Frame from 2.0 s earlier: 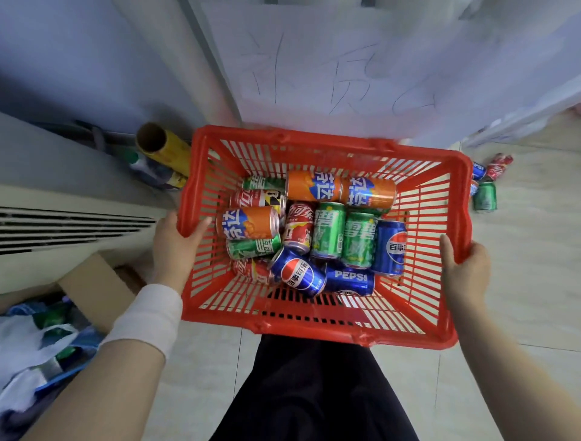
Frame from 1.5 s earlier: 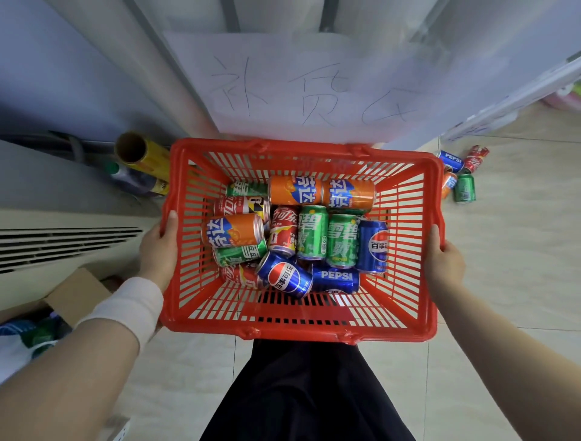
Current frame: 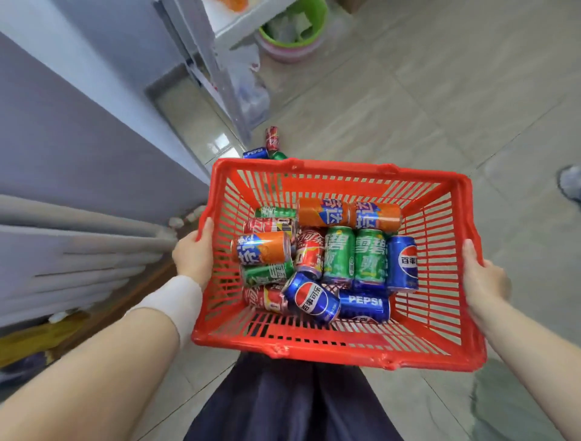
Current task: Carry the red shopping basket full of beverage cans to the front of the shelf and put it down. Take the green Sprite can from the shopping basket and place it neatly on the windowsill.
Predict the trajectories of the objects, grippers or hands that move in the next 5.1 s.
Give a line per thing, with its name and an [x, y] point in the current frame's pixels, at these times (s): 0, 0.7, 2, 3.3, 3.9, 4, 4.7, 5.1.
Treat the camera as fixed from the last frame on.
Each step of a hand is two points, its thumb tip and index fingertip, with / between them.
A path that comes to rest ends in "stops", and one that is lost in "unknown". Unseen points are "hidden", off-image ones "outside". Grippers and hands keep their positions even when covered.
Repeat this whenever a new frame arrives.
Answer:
red shopping basket: [339, 264] [459, 110] [407, 38] [369, 57] [372, 49] stops
green Sprite can: [339, 256] [459, 100] [408, 31] [369, 54] [382, 29] [382, 29] [382, 29] [376, 39]
green Sprite can: [370, 257] [479, 119] [418, 32] [378, 51] [388, 32] [388, 32] [388, 32] [380, 42]
blue Pepsi can: [311, 297] [425, 142] [410, 66] [372, 82] stops
blue Pepsi can: [402, 264] [505, 132] [432, 29] [389, 47] stops
orange Fanta can: [323, 213] [439, 79] [376, 41] [344, 61] stops
orange Fanta can: [376, 216] [480, 97] [400, 31] [365, 47] stops
left hand: [208, 214]/[217, 235] [355, 52]/[356, 77] [343, 51]/[342, 70] [320, 78]/[323, 91] [374, 39]/[368, 54] [384, 33]/[376, 54] [371, 67]/[356, 70] [360, 60]/[349, 67]
right hand: [471, 238]/[461, 263] outside/[558, 129] outside/[453, 9] [407, 14]/[409, 27] [413, 4]/[420, 11] [416, 7]/[421, 10] [382, 56]/[384, 49] [369, 57]/[374, 53]

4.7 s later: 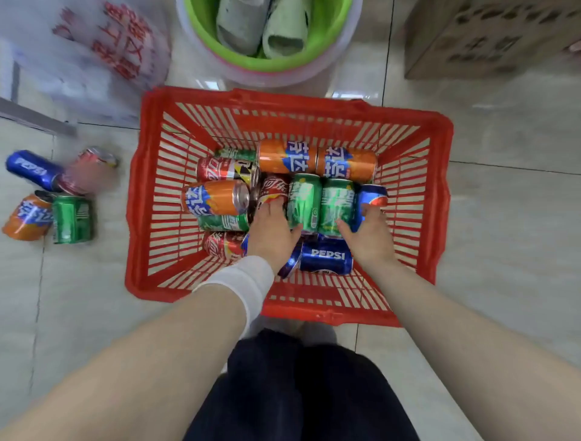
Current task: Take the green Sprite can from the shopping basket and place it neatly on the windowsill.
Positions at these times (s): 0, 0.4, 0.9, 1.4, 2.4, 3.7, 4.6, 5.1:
green Sprite can: [304, 203] [303, 200] [299, 212] [276, 214] hidden hidden hidden hidden
green Sprite can: [338, 207] [331, 202] [329, 211] [318, 219] hidden hidden hidden hidden
left hand: [298, 220]/[279, 194] [310, 180]/[291, 172] [317, 200]/[293, 184] [290, 202]/[268, 184] unknown
right hand: [338, 217]/[364, 203] [330, 190]/[356, 187] [318, 198]/[344, 186] [304, 214]/[317, 199] unknown

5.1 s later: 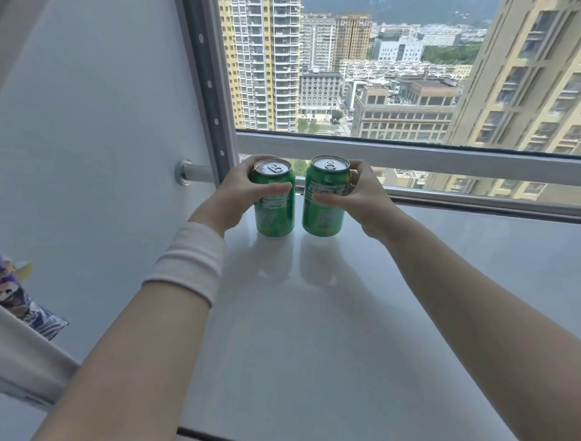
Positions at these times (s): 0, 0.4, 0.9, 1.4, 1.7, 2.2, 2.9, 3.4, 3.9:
green Sprite can: [326, 195] [318, 195] [318, 194] [317, 191] [314, 190] [313, 189] [314, 190] [320, 201] [320, 201]
left hand: [289, 191]/[282, 164] [293, 186]/[286, 159] [281, 221]/[271, 178] [283, 213]/[265, 179] [283, 211]/[263, 176] [285, 210]/[263, 175] [288, 213]/[257, 171] [305, 258]/[258, 217] outside/[448, 397]
right hand: [312, 200]/[335, 171] [308, 200]/[326, 169] [311, 219]/[328, 183] [309, 213]/[327, 181] [307, 211]/[325, 180] [305, 210]/[325, 179] [303, 216]/[340, 179] [364, 284]/[406, 229] outside

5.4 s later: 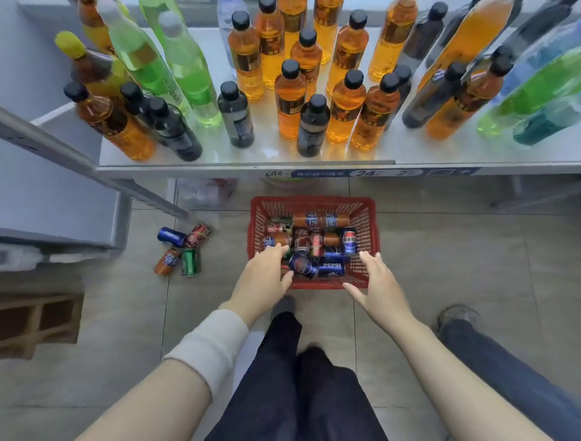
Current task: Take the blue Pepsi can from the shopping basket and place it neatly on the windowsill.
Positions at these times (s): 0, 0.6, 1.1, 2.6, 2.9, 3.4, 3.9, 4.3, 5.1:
blue Pepsi can: [303, 266] [303, 266] [304, 266] [267, 307] [165, 355] hidden hidden hidden hidden
blue Pepsi can: [349, 242] [349, 242] [348, 238] [344, 286] [306, 318] hidden hidden hidden hidden
left hand: [293, 268]/[287, 241] [304, 263]/[302, 265] [310, 261]/[293, 263] [271, 327]/[286, 282] outside/[190, 302] unknown
right hand: [343, 281]/[361, 248] [335, 255]/[347, 255] [340, 244]/[359, 241] [348, 329]/[327, 277] outside/[281, 293] unknown

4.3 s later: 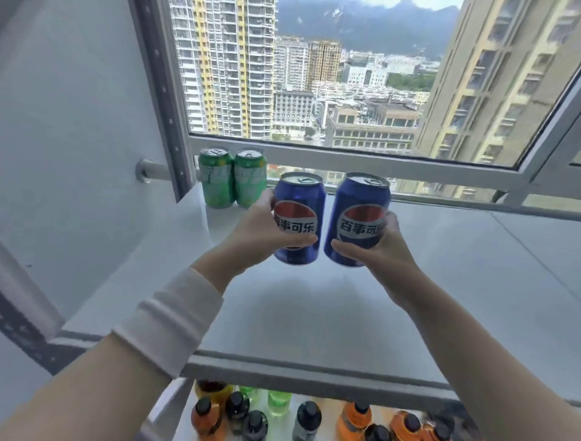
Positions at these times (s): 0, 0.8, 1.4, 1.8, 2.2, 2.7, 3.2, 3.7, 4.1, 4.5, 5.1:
blue Pepsi can: [298, 218] [292, 195] [291, 194] [287, 179] [285, 179] [283, 179] [282, 180] [295, 204] [295, 204] [295, 204] hidden
blue Pepsi can: [358, 219] [331, 201] [328, 199] [327, 186] [320, 183] [316, 182] [315, 182] [318, 187] [318, 187] [318, 187] hidden
left hand: [312, 240]/[295, 200] [303, 214]/[286, 180] [302, 191]/[301, 159] [301, 180]/[294, 155] [297, 177]/[286, 158] [298, 178]/[287, 154] [298, 178]/[290, 151] [331, 186]/[319, 154] [413, 309]/[393, 256] outside/[451, 407] outside
right hand: [333, 248]/[359, 215] [312, 222]/[335, 190] [321, 188]/[332, 162] [319, 177]/[331, 157] [313, 174]/[324, 155] [309, 174]/[320, 156] [308, 173]/[321, 153] [341, 187]/[370, 154] [423, 322]/[448, 263] outside outside

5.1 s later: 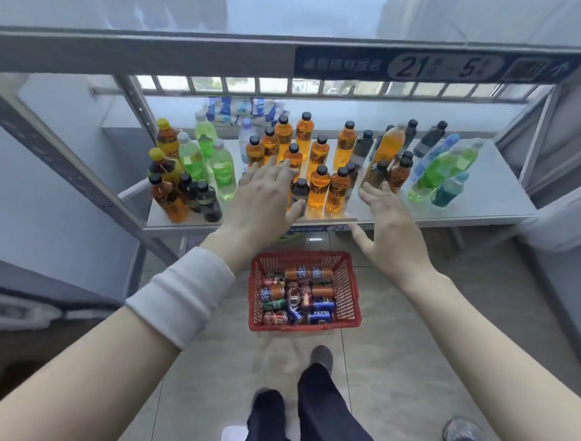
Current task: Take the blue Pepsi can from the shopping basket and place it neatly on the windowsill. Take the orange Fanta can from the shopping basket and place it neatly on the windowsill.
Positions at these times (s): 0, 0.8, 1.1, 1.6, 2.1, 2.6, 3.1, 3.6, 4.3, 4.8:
orange Fanta can: [296, 274] [296, 274] [296, 274] [298, 273] [302, 272] [305, 264] [292, 237] [256, 167] outside outside
orange Fanta can: [321, 274] [321, 274] [321, 274] [318, 272] [324, 272] [336, 258] [332, 232] [300, 159] outside outside
left hand: [304, 195]/[296, 162] [309, 293]/[307, 281] [299, 281]/[296, 269] [297, 279]/[294, 265] [305, 279]/[294, 264] [318, 265]/[299, 260] [298, 243]/[294, 230] [272, 177]/[260, 150] outside outside
right hand: [350, 225]/[363, 192] [328, 289]/[331, 270] [326, 288]/[326, 271] [326, 282]/[326, 269] [325, 285]/[330, 270] [327, 274]/[339, 260] [325, 243]/[326, 238] [292, 182]/[305, 161] outside outside

